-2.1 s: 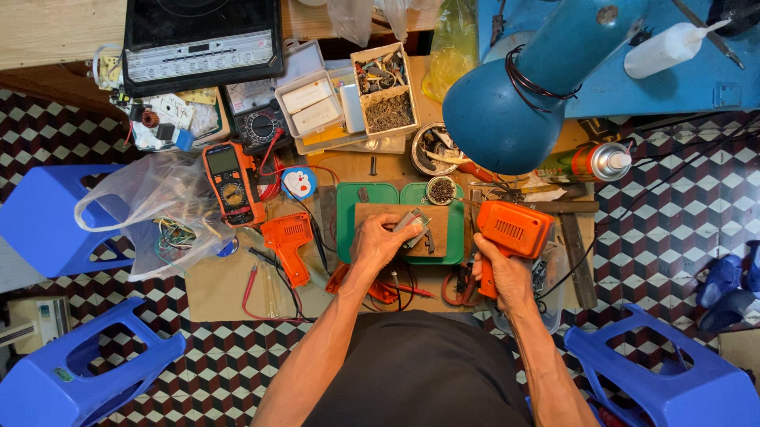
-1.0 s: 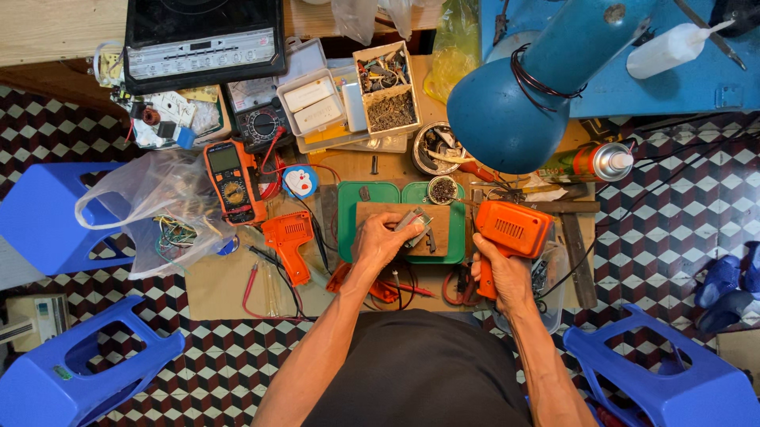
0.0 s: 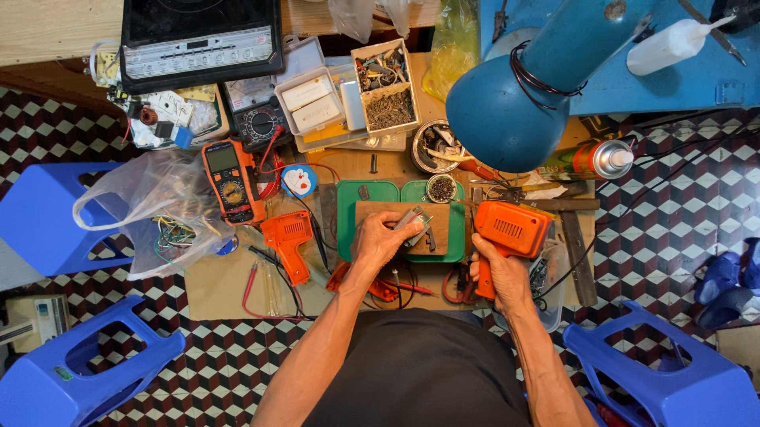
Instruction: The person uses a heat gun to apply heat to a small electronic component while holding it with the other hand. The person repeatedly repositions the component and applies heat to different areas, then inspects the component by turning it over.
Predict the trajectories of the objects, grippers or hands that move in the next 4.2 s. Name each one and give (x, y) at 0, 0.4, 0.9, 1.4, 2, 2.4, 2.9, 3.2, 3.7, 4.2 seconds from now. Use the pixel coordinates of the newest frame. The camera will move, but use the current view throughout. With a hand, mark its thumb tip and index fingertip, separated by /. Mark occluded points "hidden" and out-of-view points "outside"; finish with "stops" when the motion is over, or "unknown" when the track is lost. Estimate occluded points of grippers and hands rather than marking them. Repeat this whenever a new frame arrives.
orange soldering gun: (511, 231) (509, 231) (511, 230) (513, 244) (503, 261) stops
right hand: (477, 239)/(474, 242) (476, 238)/(474, 240) (478, 237)/(476, 240) (479, 252)/(476, 253) (467, 269)/(466, 267) stops

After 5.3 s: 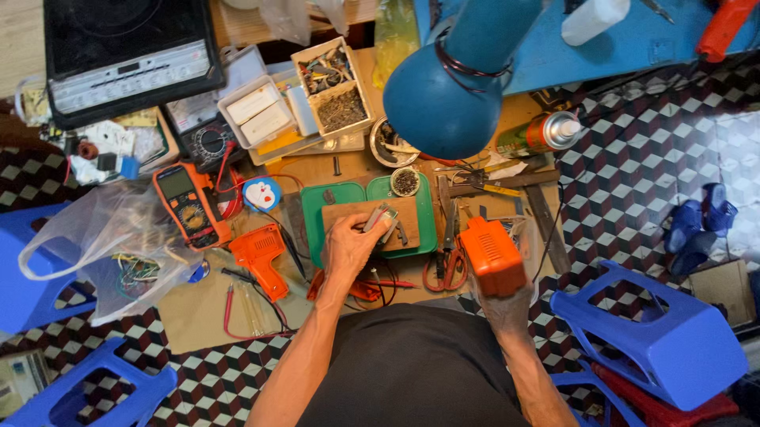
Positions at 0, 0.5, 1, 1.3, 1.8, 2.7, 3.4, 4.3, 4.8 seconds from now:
orange soldering gun: (493, 259) (533, 266) (526, 270) (526, 277) stops
left hand: (389, 223)/(370, 218) (395, 224)/(374, 220) (397, 223)/(376, 217) (397, 221)/(376, 216) (388, 219)/(368, 215) (375, 217)/(367, 226) (372, 212)/(380, 220) (371, 211)/(376, 217) (384, 215)/(377, 217)
right hand: (470, 264)/(489, 246) (546, 287)/(567, 269) (542, 288)/(554, 257) (546, 284)/(558, 255) (392, 249)/(407, 212) (384, 243)/(394, 204) (383, 239)/(395, 203) (382, 238)/(394, 202) (390, 242)/(400, 203)

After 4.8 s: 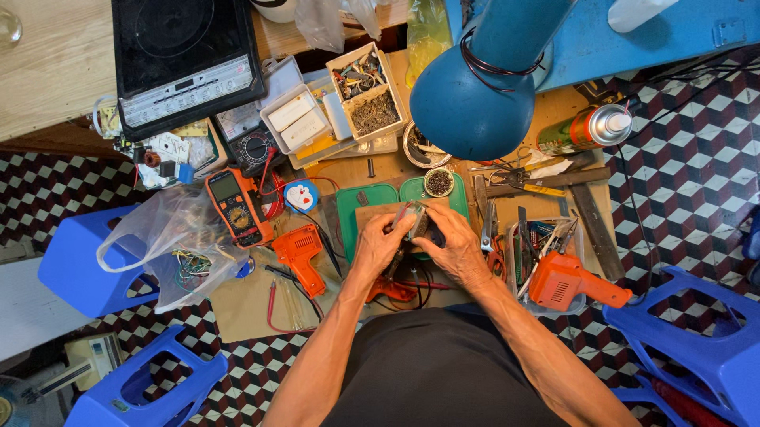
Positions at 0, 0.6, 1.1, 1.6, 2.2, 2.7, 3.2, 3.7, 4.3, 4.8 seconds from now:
right hand: (417, 244)/(427, 206) (439, 223)/(437, 220) (428, 215)/(427, 221) (433, 214)/(433, 218) (431, 216)/(431, 220) (436, 211)/(432, 214) (439, 208)/(432, 214) (438, 210)/(433, 215) (429, 215)/(426, 216) (430, 216)/(426, 216)

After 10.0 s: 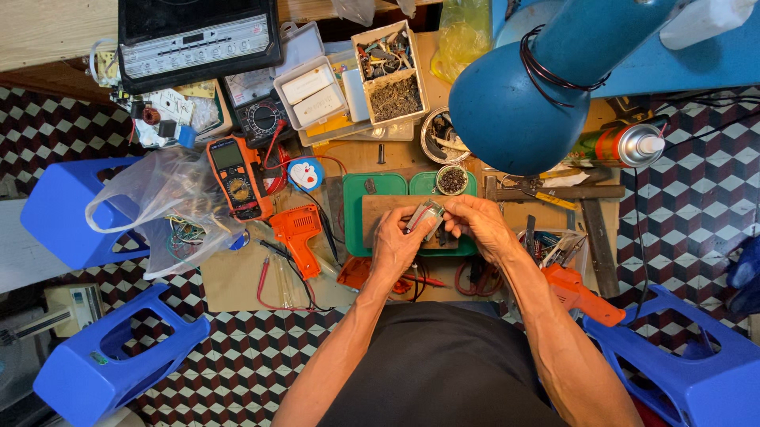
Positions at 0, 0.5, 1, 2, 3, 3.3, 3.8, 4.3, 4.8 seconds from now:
right hand: (451, 204)/(445, 209) (453, 203)/(447, 210) (450, 204)/(444, 208) (452, 204)/(445, 209) (447, 203)/(455, 212) (447, 202)/(453, 213) (448, 203)/(453, 215) (452, 199)/(447, 213) (480, 197)/(468, 207)

